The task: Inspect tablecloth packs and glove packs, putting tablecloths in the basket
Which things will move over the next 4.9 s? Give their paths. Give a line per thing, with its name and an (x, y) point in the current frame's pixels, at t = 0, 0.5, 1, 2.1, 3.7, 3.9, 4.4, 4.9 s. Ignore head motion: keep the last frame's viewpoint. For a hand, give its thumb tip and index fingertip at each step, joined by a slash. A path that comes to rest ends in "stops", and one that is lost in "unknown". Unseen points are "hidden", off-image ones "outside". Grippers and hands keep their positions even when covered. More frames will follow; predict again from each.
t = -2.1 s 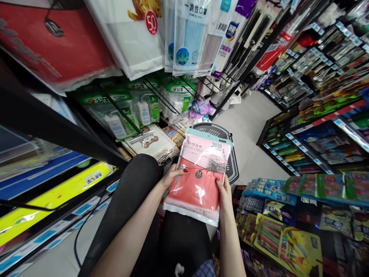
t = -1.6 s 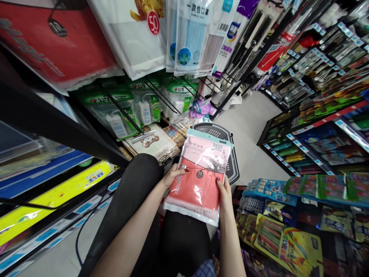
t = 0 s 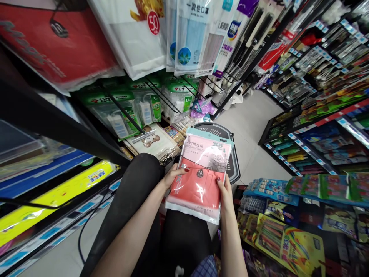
pink and red tablecloth pack: (199, 175) (199, 175) (198, 178) (199, 176) (224, 177) (240, 158) (196, 163) (196, 172)
pink and red tablecloth pack: hidden hidden hidden hidden (187, 160) (202, 161) (222, 138) (230, 147)
left hand: (188, 170)/(189, 167) (188, 168)/(189, 166) (188, 167)/(189, 168) (188, 167)/(186, 167) (189, 167)/(193, 161) (187, 167)/(196, 162) (185, 166)/(189, 158) (182, 167)/(187, 160)
right hand: (218, 177)/(218, 171) (216, 178)/(215, 174) (214, 176)/(212, 176) (215, 178)/(214, 175) (236, 184)/(236, 179) (238, 188)/(242, 175) (188, 182)/(189, 171) (214, 183)/(217, 175)

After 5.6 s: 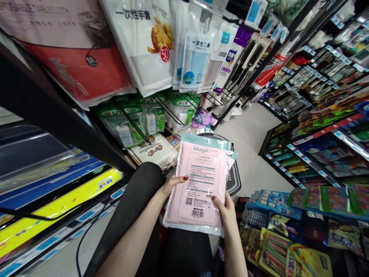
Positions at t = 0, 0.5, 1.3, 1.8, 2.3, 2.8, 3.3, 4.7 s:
pink and red tablecloth pack: (232, 161) (232, 161) (233, 161) (233, 161) (233, 161) (233, 161) (232, 162) (248, 181)
left hand: (187, 178)/(192, 174) (187, 178)/(192, 171) (187, 178)/(193, 170) (187, 178)/(193, 171) (188, 178)/(193, 172) (187, 179)/(193, 171) (187, 179)/(193, 170) (189, 176)/(186, 157)
right hand: (214, 197)/(216, 187) (214, 198)/(217, 186) (214, 199)/(218, 186) (214, 199)/(218, 186) (215, 199)/(218, 187) (215, 199)/(218, 187) (214, 199)/(218, 187) (248, 211)/(251, 202)

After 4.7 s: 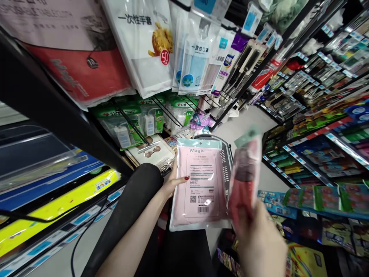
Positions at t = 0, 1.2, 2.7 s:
pink and red tablecloth pack: (245, 181) (196, 189) (195, 191)
left hand: (188, 177)/(184, 157) (183, 179)/(188, 173) (184, 176)/(189, 174)
right hand: (245, 209)/(248, 201) (212, 196)/(215, 186) (212, 196)/(213, 189)

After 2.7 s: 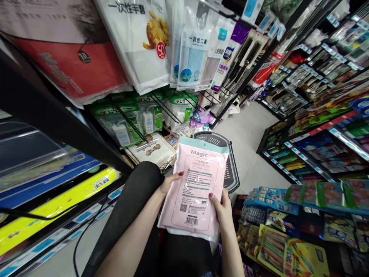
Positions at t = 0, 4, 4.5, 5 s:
left hand: (183, 174)/(188, 171) (178, 164)/(188, 160) stops

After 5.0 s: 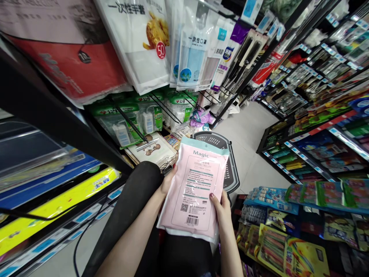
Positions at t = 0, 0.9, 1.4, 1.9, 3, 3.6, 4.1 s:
pink and red tablecloth pack: (195, 189) (195, 189) (195, 188) (187, 202) (189, 198) (186, 196) (185, 194)
left hand: (178, 164)/(189, 160) (177, 164)/(188, 160) (177, 164)/(189, 161) (179, 182)/(183, 177) (175, 201)/(176, 192) (173, 198)/(175, 189) (173, 195)/(174, 189)
right hand: (212, 194)/(214, 187) (213, 195)/(215, 185) (212, 195)/(214, 187) (208, 199)/(208, 192) (205, 200)/(208, 195) (201, 198)/(205, 191) (201, 196)/(202, 191)

